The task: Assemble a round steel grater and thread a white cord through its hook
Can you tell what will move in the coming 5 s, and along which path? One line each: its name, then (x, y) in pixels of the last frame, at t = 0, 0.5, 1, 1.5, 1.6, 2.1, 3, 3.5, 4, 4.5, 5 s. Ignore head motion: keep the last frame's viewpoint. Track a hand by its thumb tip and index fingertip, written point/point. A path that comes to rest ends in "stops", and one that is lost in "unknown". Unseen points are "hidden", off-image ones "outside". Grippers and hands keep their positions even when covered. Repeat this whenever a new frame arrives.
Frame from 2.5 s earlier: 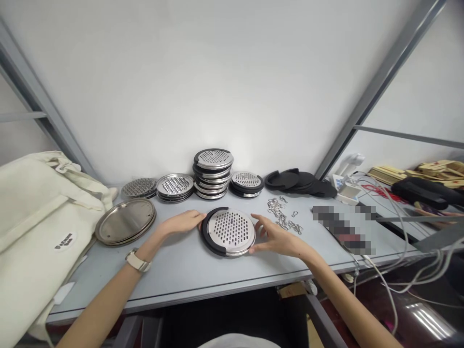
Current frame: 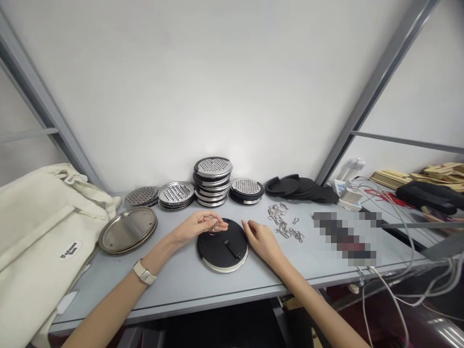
round steel grater with black cover: (223, 246) (223, 246) (223, 246) (223, 246) (223, 246) (225, 246) (212, 262) stops
small metal hook clip: (213, 232) (225, 232) (227, 235) (229, 238) (230, 242) (241, 227) (237, 238) (237, 235) (238, 240) stops
left hand: (218, 221)/(222, 222) (226, 225)/(225, 228) (228, 230)/(228, 231) (228, 237)/(226, 235) (228, 238)/(226, 236) (234, 253)/(236, 243) (231, 245)/(228, 243) (233, 246)/(234, 241) stops
right hand: (244, 222)/(250, 237) (229, 244)/(227, 242) (231, 242)/(227, 240) (234, 239)/(232, 246) (234, 239)/(232, 246) (244, 228)/(245, 235) (240, 238)/(242, 245) (240, 240)/(239, 248) (240, 243)/(240, 251) (240, 244)/(239, 253) (241, 245)/(244, 253)

